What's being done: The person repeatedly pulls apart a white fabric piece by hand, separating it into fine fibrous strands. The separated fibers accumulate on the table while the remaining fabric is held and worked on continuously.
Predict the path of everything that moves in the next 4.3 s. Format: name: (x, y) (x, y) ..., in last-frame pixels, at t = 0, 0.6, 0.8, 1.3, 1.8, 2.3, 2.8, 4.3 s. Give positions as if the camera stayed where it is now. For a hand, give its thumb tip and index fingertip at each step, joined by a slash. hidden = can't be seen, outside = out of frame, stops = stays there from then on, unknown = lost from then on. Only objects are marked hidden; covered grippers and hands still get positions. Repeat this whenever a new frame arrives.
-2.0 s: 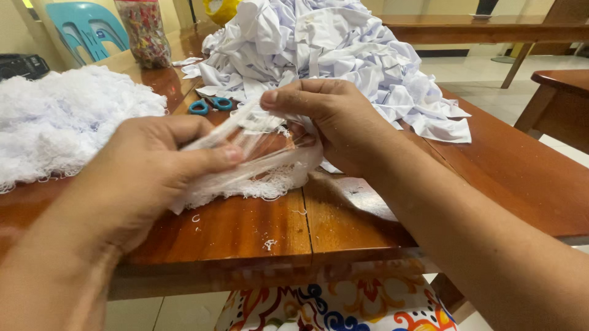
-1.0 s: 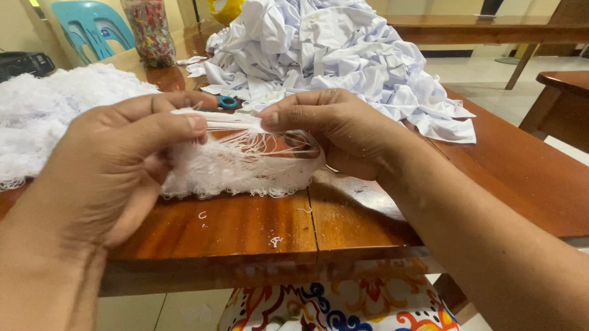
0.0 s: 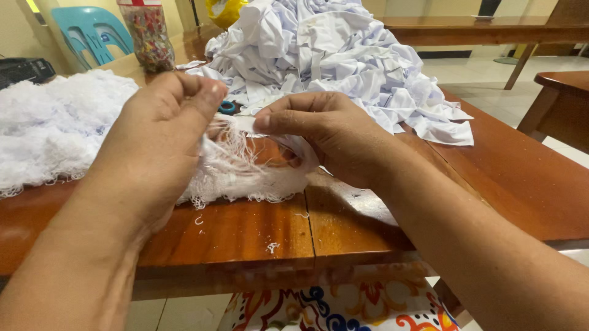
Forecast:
frayed white fabric strip: (241, 161) (255, 163) (251, 172) (255, 169) (264, 165) (258, 170) (241, 168) (262, 168)
left hand: (221, 86)/(229, 103) (247, 157)/(246, 162) (247, 137)/(253, 145) (236, 141)/(235, 152) (247, 156)/(237, 168) (249, 140)/(249, 157) (221, 131)/(227, 145) (241, 134)/(242, 150)
right hand: (264, 119)/(259, 125) (268, 111)/(264, 118) (260, 120)/(253, 128) (268, 124)/(264, 134) (273, 108)/(264, 117) (266, 125)/(260, 131) (266, 118)/(258, 126) (266, 123)/(260, 130)

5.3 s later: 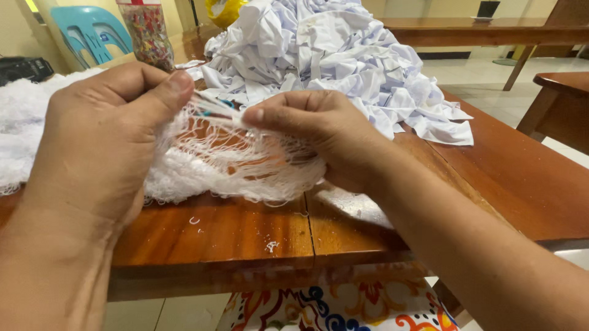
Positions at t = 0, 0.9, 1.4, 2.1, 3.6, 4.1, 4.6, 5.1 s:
frayed white fabric strip: (239, 158) (269, 153) (277, 153) (240, 155) (278, 152) (254, 156) (244, 150) (260, 144)
left hand: (180, 85)/(187, 101) (263, 172)/(273, 169) (253, 156)/(268, 152) (185, 85)/(188, 93) (266, 173)/(276, 161) (224, 106)/(226, 127) (206, 92)/(236, 102) (260, 154)/(272, 153)
right hand: (260, 114)/(253, 124) (278, 96)/(270, 102) (283, 104)/(275, 108) (260, 122)/(254, 131) (287, 103)/(268, 108) (269, 118)/(261, 126) (273, 112)/(264, 117) (277, 102)/(274, 112)

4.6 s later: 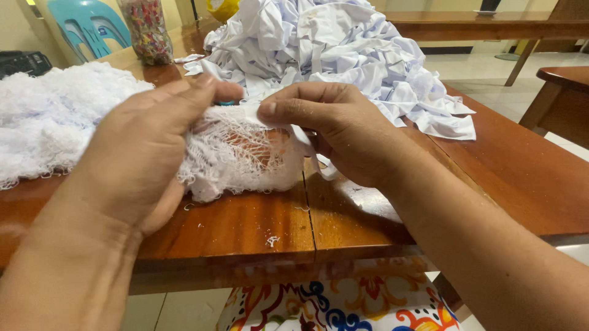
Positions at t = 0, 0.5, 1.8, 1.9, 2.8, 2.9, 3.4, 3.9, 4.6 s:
frayed white fabric strip: (244, 147) (260, 141) (258, 151) (254, 151) (265, 158) (263, 159) (264, 158) (270, 158) (258, 167)
left hand: (205, 89)/(235, 99) (260, 151)/(272, 150) (238, 118)/(256, 136) (236, 113)/(247, 130) (272, 125)/(279, 122) (257, 137)/(265, 132) (259, 132)/(271, 137) (255, 151)/(264, 154) (254, 138)/(263, 152)
right hand: (272, 109)/(264, 114) (277, 99)/(274, 109) (279, 111)/(273, 117) (279, 115)/(275, 119) (273, 108)/(266, 118) (271, 108)/(266, 119) (274, 112)/(273, 120) (272, 110)/(269, 117) (271, 120)/(268, 127)

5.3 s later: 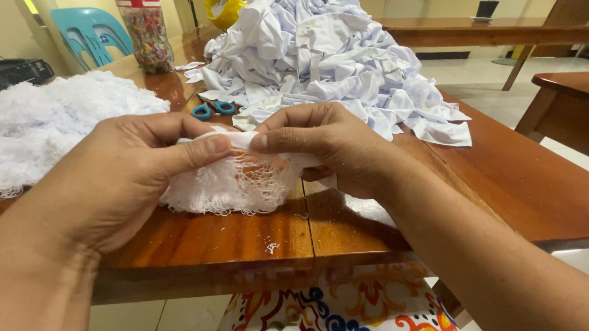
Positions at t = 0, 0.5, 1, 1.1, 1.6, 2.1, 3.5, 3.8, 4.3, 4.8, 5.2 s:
frayed white fabric strip: (241, 164) (225, 129) (279, 109) (278, 99) (283, 115) (263, 152) (285, 129) (283, 137) (281, 139) (279, 136) (253, 134)
left hand: (218, 141)/(228, 149) (178, 95)/(176, 106) (267, 121)/(282, 110) (279, 139)/(296, 125) (316, 183)/(305, 163) (212, 60)/(232, 94) (220, 157)/(217, 154) (142, 179)/(128, 185) (228, 99)/(228, 106) (270, 87)/(283, 76) (246, 85)/(268, 61)
right hand: (263, 141)/(263, 146) (276, 126)/(276, 129) (289, 72)/(288, 99) (303, 88)/(292, 106) (312, 70)/(287, 77) (270, 116)/(255, 79) (315, 35)/(296, 38) (339, 48)/(327, 52) (275, 73)/(253, 87) (273, 50)/(259, 70) (257, 54)/(247, 78)

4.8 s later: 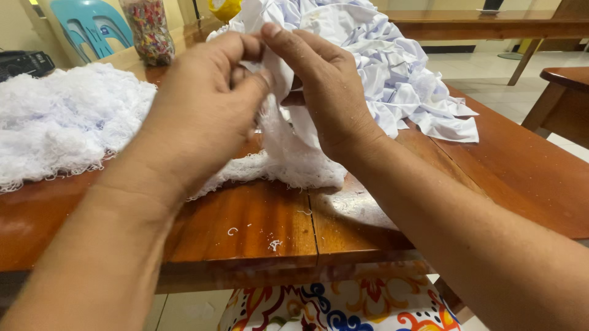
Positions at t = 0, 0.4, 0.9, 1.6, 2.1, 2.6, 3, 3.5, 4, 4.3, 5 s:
frayed white fabric strip: (281, 124) (253, 122) (269, 126) (263, 139) (264, 134) (262, 144) (264, 144) (261, 144) (264, 143) (259, 141) (257, 109)
left hand: (272, 72)/(285, 61) (246, 67)/(270, 42) (261, 104)/(263, 119) (249, 109)/(258, 114) (255, 124)/(252, 132) (241, 119)/(250, 128) (252, 127)/(253, 133) (233, 122)/(231, 131) (250, 127)/(251, 135) (212, 112)/(213, 118) (252, 61)/(270, 70)
right hand: (275, 31)/(260, 54) (258, 36)/(247, 62) (272, 26)/(253, 42) (260, 69)/(249, 87) (257, 73)/(245, 93) (259, 75)/(244, 95) (256, 81)/(245, 104) (248, 79)/(238, 99) (255, 80)/(246, 102) (267, 72)/(253, 97) (289, 3)/(271, 23)

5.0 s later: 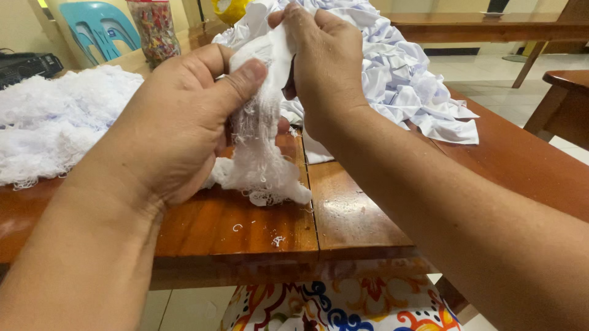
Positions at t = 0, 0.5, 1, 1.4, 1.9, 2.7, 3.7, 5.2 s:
frayed white fabric strip: (260, 110) (264, 125) (242, 99) (260, 94) (265, 90) (273, 99) (264, 87) (248, 141)
left hand: (256, 65)/(274, 73) (277, 94)/(273, 97) (220, 49)/(229, 75) (263, 73)/(264, 95) (271, 65)/(278, 92) (279, 115)/(271, 145) (260, 70)/(246, 101) (263, 122)/(249, 132)
right hand: (292, 9)/(274, 28) outside/(272, 27) (288, 5)/(266, 33) (284, 12)/(265, 38) (285, 12)/(262, 33) (297, 42)/(273, 44) (280, 59)/(269, 74) (259, 61)/(240, 83)

